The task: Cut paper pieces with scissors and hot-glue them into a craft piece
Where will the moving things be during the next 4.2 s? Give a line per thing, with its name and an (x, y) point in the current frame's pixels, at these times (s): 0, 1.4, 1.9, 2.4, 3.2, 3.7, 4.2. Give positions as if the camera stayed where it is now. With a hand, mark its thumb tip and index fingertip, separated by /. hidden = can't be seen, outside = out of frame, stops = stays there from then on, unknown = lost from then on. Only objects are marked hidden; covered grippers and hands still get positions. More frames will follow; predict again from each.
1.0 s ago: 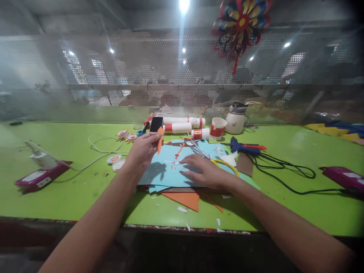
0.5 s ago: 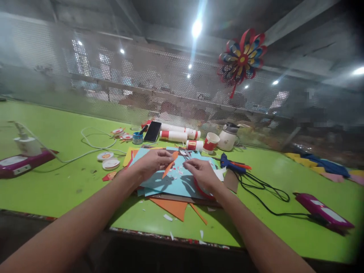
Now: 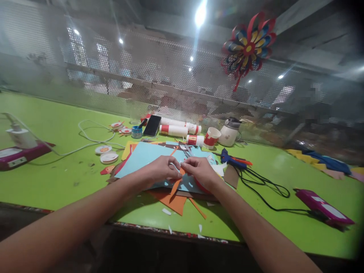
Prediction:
left hand: (182, 175)/(180, 170) (176, 194)/(186, 192) unknown
right hand: (179, 165)/(179, 167) (207, 141)/(206, 146) (221, 139)/(220, 138) (215, 144)/(213, 147) (209, 148)/(207, 150) (208, 148)/(206, 151) (205, 149)/(204, 151)

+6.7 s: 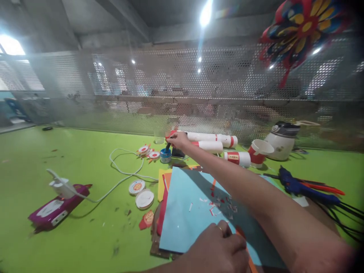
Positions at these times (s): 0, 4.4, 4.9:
small orange leaf-shaped paper cutout: (247, 252) (241, 236) (242, 239)
black marker with blue paint-covered tip: (169, 144) (178, 137) (297, 166)
right hand: (166, 140)/(167, 138) (179, 137)/(177, 136) (293, 146)/(282, 145)

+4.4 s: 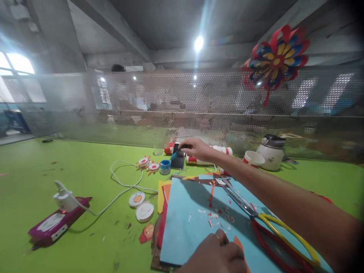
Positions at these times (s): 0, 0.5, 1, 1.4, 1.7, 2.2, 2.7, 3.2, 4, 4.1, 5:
small orange leaf-shaped paper cutout: (240, 249) (241, 252) (241, 255) (254, 272) stops
black marker with blue paint-covered tip: (179, 151) (261, 174) (287, 206) (276, 215) (268, 221) (261, 225) (260, 225) (259, 225) stops
right hand: (179, 151)/(177, 149) (270, 159)/(264, 158) (294, 185)/(297, 193) (277, 201)/(278, 205) (265, 212)/(267, 214) (258, 217)/(260, 219) (256, 217)/(257, 218) (256, 219)/(258, 221) stops

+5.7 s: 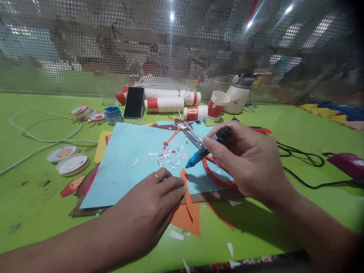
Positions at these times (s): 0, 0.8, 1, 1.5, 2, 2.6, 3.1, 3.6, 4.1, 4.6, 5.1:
black marker with blue paint-covered tip: (207, 149) (197, 155) (197, 155) (196, 155) (196, 155) (196, 155) (196, 155) (196, 155) (220, 140) (202, 154) (204, 151)
right hand: (205, 141)/(208, 145) (195, 152)/(197, 154) (195, 152)/(197, 154) (194, 152)/(196, 153) (193, 153)/(195, 153) (194, 150)/(197, 153) (193, 151)/(196, 153) (192, 152)/(197, 154) (220, 131)/(225, 139) (200, 149)/(200, 151) (207, 147)/(206, 146)

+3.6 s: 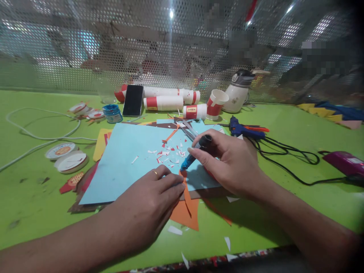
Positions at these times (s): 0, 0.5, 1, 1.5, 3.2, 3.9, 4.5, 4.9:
black marker with blue paint-covered tip: (195, 152) (218, 136) (201, 150) (203, 148) (195, 156) (193, 154) (214, 143) (200, 152)
right hand: (191, 149)/(195, 151) (219, 127)/(223, 136) (199, 146)/(199, 148) (206, 144)/(204, 143) (198, 156)/(195, 155) (192, 152)/(194, 153) (214, 139)/(216, 140) (198, 147)/(202, 150)

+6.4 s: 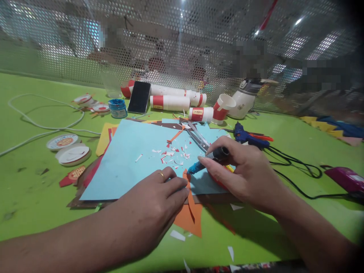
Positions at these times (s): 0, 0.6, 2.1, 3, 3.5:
small orange leaf-shaped paper cutout: (190, 195) (190, 196) (190, 197) (190, 202) (186, 201)
black marker with blue paint-covered tip: (206, 161) (207, 161) (231, 127) (117, 76) (119, 95)
left hand: (182, 204)/(186, 208) (183, 204)/(188, 207) (182, 205)/(192, 204) (185, 207)/(179, 200) (180, 210)/(175, 209)
right hand: (202, 161)/(208, 162) (201, 162)/(209, 165) (239, 116)/(242, 127) (120, 65)/(127, 64) (134, 86)/(139, 83)

